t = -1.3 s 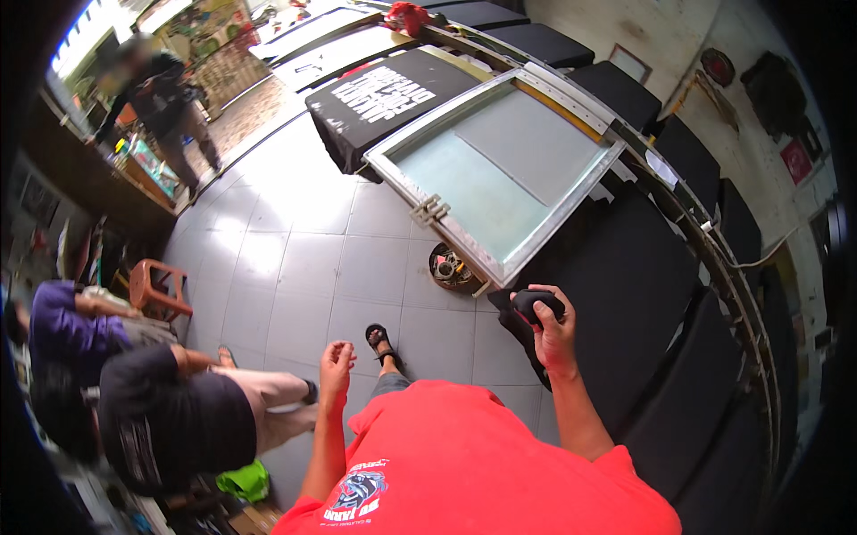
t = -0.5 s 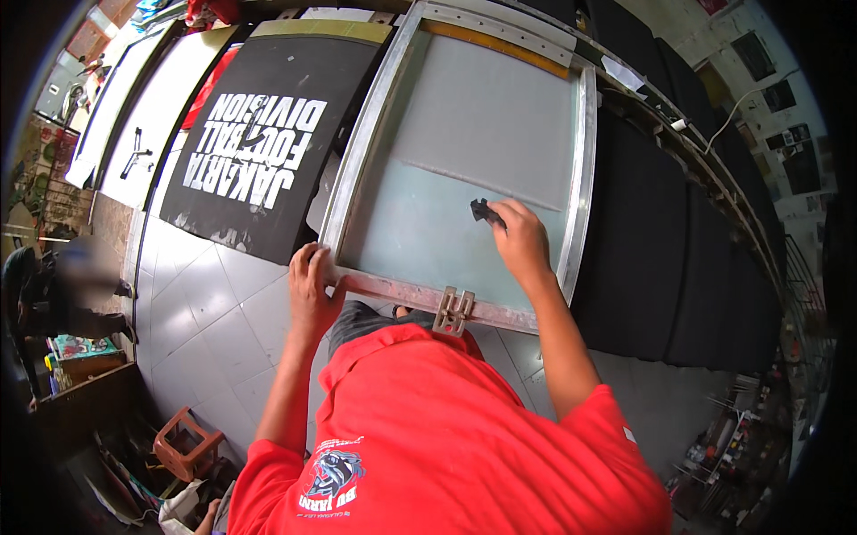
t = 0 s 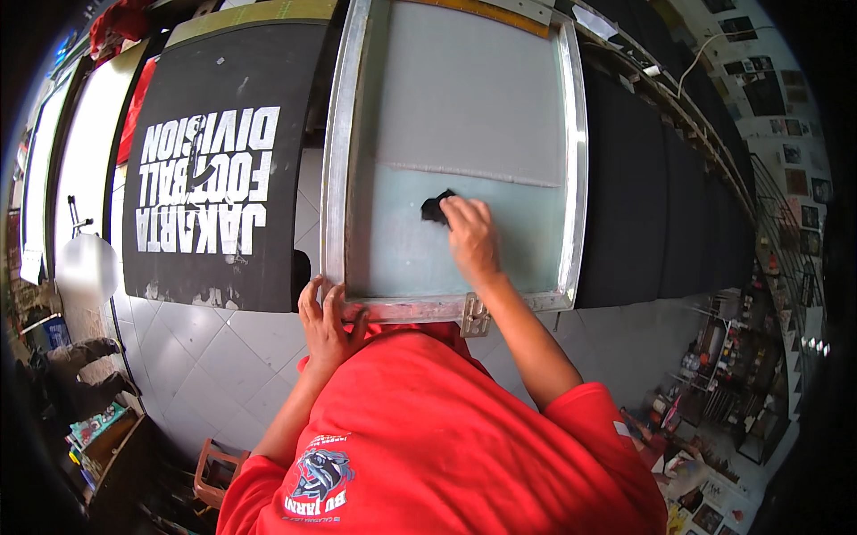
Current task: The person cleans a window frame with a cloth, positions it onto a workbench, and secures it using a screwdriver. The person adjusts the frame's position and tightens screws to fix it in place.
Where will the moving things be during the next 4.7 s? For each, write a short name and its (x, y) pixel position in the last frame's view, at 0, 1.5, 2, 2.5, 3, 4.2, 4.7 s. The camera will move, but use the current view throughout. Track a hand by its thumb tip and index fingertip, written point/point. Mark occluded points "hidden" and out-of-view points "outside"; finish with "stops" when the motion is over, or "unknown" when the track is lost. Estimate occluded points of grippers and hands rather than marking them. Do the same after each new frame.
black cloth: (437, 209) (477, 210) (443, 209) (561, 348) hidden hidden hidden
left hand: (360, 312)/(340, 284) (353, 316)/(332, 284) (342, 291)/(320, 267) (332, 284)/(311, 262) (314, 288)/(294, 257) (317, 298)/(295, 266) (313, 302)/(294, 269)
right hand: (459, 224)/(447, 204) (489, 219)/(482, 203) (462, 219)/(457, 203) (567, 352)/(558, 340) (520, 270)/(511, 262) (499, 274)/(490, 270) (496, 278)/(488, 274)

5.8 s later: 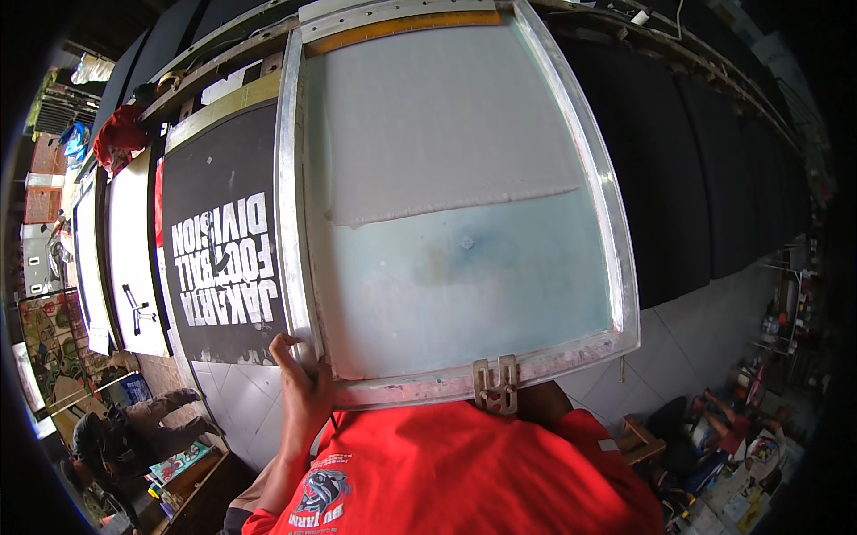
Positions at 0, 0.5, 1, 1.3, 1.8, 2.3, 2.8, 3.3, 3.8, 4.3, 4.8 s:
aluminium screen printing frame with squeegee: (451, 203) (451, 203) (453, 202) (452, 204) (451, 201) (443, 204) (442, 206) (431, 208) (449, 203) (448, 211) (442, 196)
black cloth: hidden hidden hidden hidden hidden (548, 323) (431, 253) (472, 250) (643, 308) (613, 394) (511, 365)
left hand: (317, 362)/(293, 339) (318, 364)/(291, 339) (318, 363)/(291, 338) (317, 363)/(290, 339) (315, 360)/(290, 336) (318, 358)/(298, 335) (322, 354)/(298, 329) (321, 357)/(296, 334) (307, 347)/(288, 325) (300, 337)/(282, 319) (288, 326)/(270, 307)
right hand: (516, 305)/(507, 303) (518, 310)/(510, 308) (516, 309)/(508, 307) (511, 307)/(503, 305) (500, 312)/(493, 312) (548, 337)/(547, 313) (452, 261)/(441, 245) (487, 262)/(477, 241) (655, 314)/(646, 290) (613, 399)/(613, 386) (518, 365)/(515, 358)

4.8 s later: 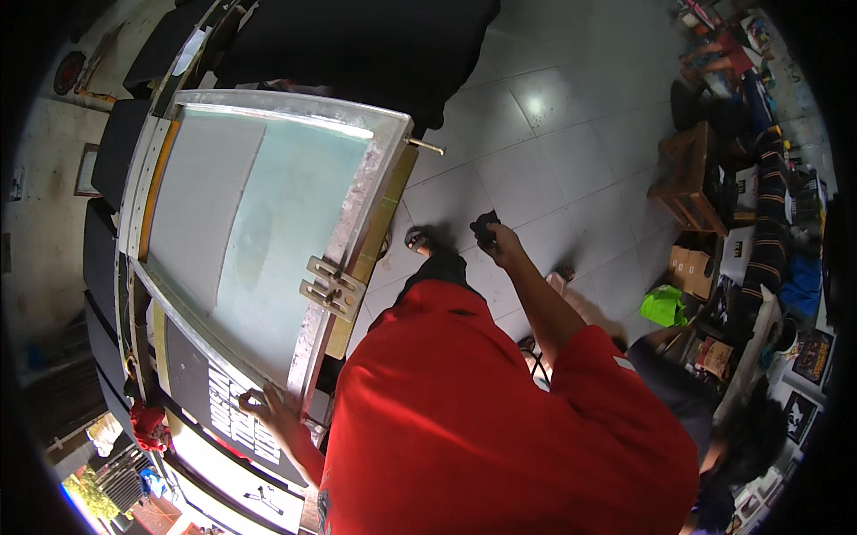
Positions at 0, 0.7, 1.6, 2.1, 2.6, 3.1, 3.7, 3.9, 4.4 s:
aluminium screen printing frame with squeegee: (248, 227) (255, 226) (231, 230) (248, 232) (216, 274) (259, 271) (285, 238) (296, 232) (306, 217)
left hand: (270, 390)/(253, 392) (256, 387)/(241, 389) (267, 393)/(248, 400) (247, 372)/(277, 390) (183, 403)/(202, 409) (200, 387)/(216, 393) (183, 328)/(197, 333) (196, 326)/(207, 336) (180, 398)/(172, 405)
right hand: (487, 225)/(482, 224) (400, 233)/(411, 227) (342, 117)/(361, 118) (354, 136)/(368, 143) (331, 230)/(333, 244) (394, 211)/(416, 219) (152, 207)/(160, 197) (182, 220)/(198, 198) (192, 182)/(213, 158)

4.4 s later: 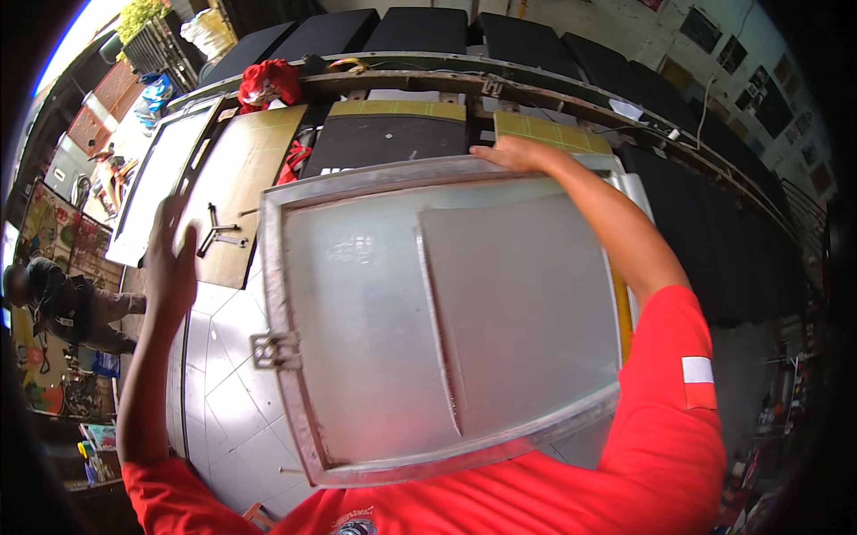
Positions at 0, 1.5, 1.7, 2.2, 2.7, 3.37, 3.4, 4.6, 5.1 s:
aluminium screen printing frame with squeegee: (449, 314) (450, 228) (422, 226) (372, 229) (383, 209) (385, 200) (385, 200) (385, 192) (385, 192)
left hand: (190, 221)/(182, 205) (337, 255)/(329, 238) (298, 212)/(304, 200) (271, 205)/(279, 198) (292, 182)/(299, 178) (296, 181)/(299, 179) (296, 181)/(298, 179) (366, 147)/(381, 142) (365, 147)/(382, 142)
right hand: (472, 152)/(504, 168) (559, 131)/(563, 150) (551, 146)/(557, 167) (493, 217)/(496, 239) (497, 201)/(501, 220) (498, 202)/(500, 224) (498, 202)/(499, 223) (510, 221)/(510, 239) (511, 223)/(509, 241)

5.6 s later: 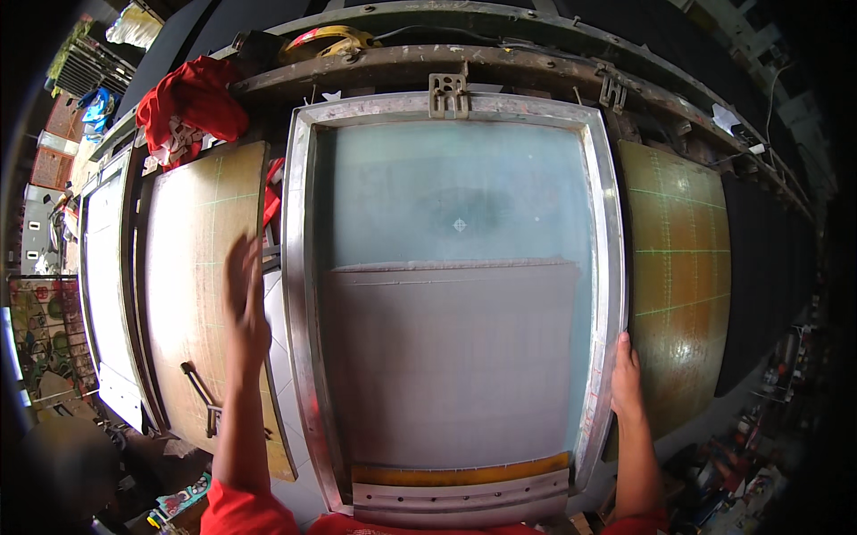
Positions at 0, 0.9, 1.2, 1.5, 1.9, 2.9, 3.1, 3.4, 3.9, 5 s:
aluminium screen printing frame with squeegee: (455, 301) (454, 301) (454, 299) (453, 299) (454, 299) (459, 296) (463, 303) (459, 299) (471, 312) (482, 307)
left hand: (256, 267)/(244, 234) (319, 438)/(295, 400) (319, 438)/(295, 401) (320, 439)/(296, 402) (321, 439)/(296, 401) (323, 432)/(299, 394) (325, 431)/(292, 395) (243, 433)/(209, 418) (219, 418)/(202, 400) (316, 198)/(334, 190)
right hand: (626, 335)/(606, 339) (626, 334)/(608, 338) (626, 333)/(606, 336) (626, 333)/(606, 336) (626, 332)/(607, 336) (626, 324)/(609, 327) (625, 317)/(611, 320) (630, 308)/(613, 304) (635, 313)/(635, 298) (280, 411)/(278, 394)

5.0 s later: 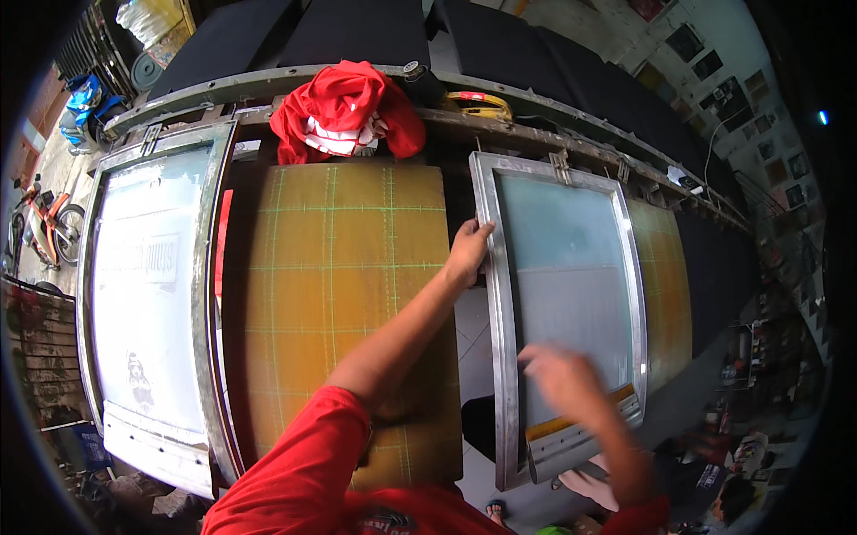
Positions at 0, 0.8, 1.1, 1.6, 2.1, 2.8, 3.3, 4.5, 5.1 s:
silver open-end wrench: hidden (488, 138) hidden hidden hidden (524, 145) hidden hidden hidden
left hand: (486, 219)/(479, 217) (502, 228)/(498, 232) (502, 229)/(497, 231) (501, 230)/(497, 232) (501, 230)/(496, 234) (506, 232)/(500, 236) (479, 211)/(470, 212) (467, 135)/(468, 139) (470, 141)/(468, 144)
right hand: (534, 363)/(525, 353) (512, 129)/(505, 130) (490, 121)/(487, 121) (469, 129)/(472, 129) (476, 134)/(478, 134) (542, 150)/(548, 147) (686, 372)/(680, 368) (553, 466)/(563, 457) (561, 460)/(563, 452)

